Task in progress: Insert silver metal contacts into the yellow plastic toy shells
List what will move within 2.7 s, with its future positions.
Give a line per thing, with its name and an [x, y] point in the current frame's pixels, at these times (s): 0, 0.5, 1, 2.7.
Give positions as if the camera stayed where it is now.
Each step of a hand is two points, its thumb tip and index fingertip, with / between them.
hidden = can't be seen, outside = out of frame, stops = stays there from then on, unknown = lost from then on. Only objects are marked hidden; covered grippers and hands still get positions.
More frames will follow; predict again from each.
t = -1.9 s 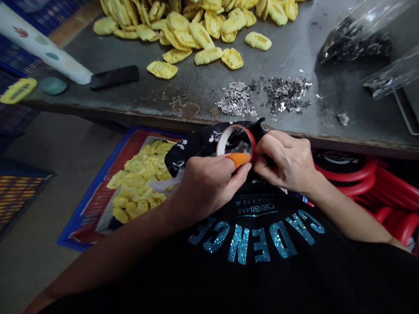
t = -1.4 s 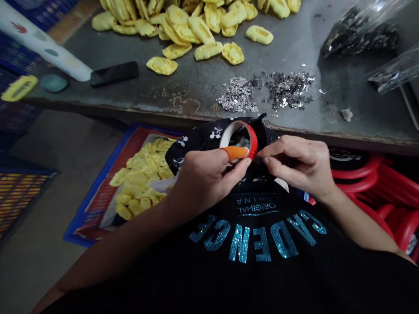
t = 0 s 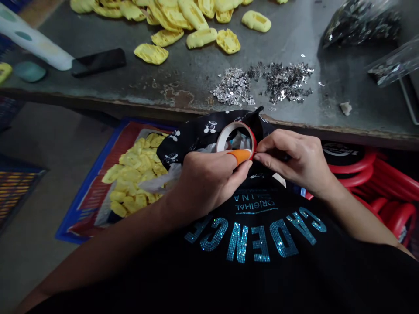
red tape roll: [236, 142] [248, 154] [228, 166] hidden
black bag with white print: [200, 138] [200, 138] [200, 138] [217, 153]
left hand: [247, 160]/[241, 172] [237, 166]/[243, 166] unknown
right hand: [255, 155]/[258, 157] [268, 153]/[280, 155] [323, 141]/[328, 148] [244, 155]/[236, 147]

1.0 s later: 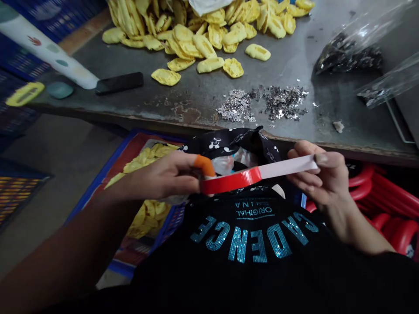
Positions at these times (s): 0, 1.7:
black bag with white print: [226, 150] [219, 166]
right hand: [312, 161]/[320, 165] [245, 168]/[238, 160]

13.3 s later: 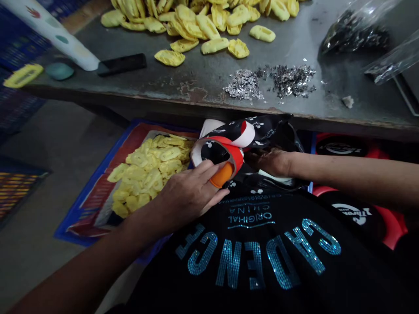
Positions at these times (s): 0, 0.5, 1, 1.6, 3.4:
red tape roll: [217, 159] [215, 158] [202, 150] [198, 70] [226, 100]
black bag with white print: [259, 150] hidden hidden [245, 143] [245, 143]
small blue-handled snips: hidden hidden hidden [247, 77] [257, 45]
left hand: [226, 183]/[227, 174] [226, 184]/[223, 175] [222, 181]/[219, 168] [230, 101]/[221, 91] [225, 114]/[227, 130]

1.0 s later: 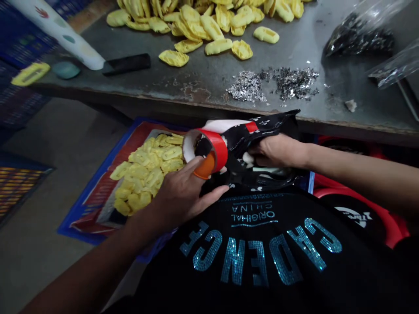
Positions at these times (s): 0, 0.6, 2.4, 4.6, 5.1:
red tape roll: [205, 152] [204, 75] [230, 102] hidden [196, 101]
small blue-handled snips: hidden [252, 83] [262, 49] [224, 92] [221, 92]
left hand: [224, 183]/[221, 170] [235, 106]/[226, 94] [229, 117]/[230, 132] unknown

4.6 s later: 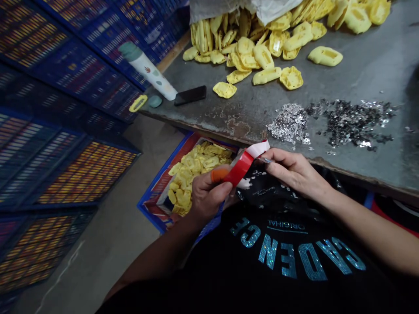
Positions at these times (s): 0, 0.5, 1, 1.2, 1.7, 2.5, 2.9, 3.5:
red tape roll: hidden [235, 169] [242, 174] [243, 175] [242, 177] [293, 210] hidden hidden
small blue-handled snips: [263, 160] [260, 160] [258, 163] [260, 164] [257, 166] [307, 163] [309, 181] [278, 198]
strip of red tape: hidden hidden hidden hidden hidden [286, 180] [279, 202] [264, 186]
right hand: [263, 165]/[259, 169] [258, 167]/[258, 170] [255, 169]/[259, 173] [255, 171]/[260, 175] [252, 175]/[252, 176] [308, 183]/[306, 173] [310, 208]/[307, 186] [278, 228]/[282, 205]

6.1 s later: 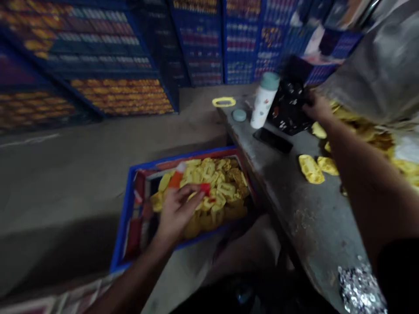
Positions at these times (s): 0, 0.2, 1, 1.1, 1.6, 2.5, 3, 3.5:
strip of red tape: [205, 189] [234, 186] outside outside outside outside outside outside
left hand: [210, 189]/[201, 190] [230, 184]/[222, 172] outside outside outside outside outside outside
right hand: [304, 97]/[308, 94] [308, 110]/[311, 106] outside outside outside outside outside outside

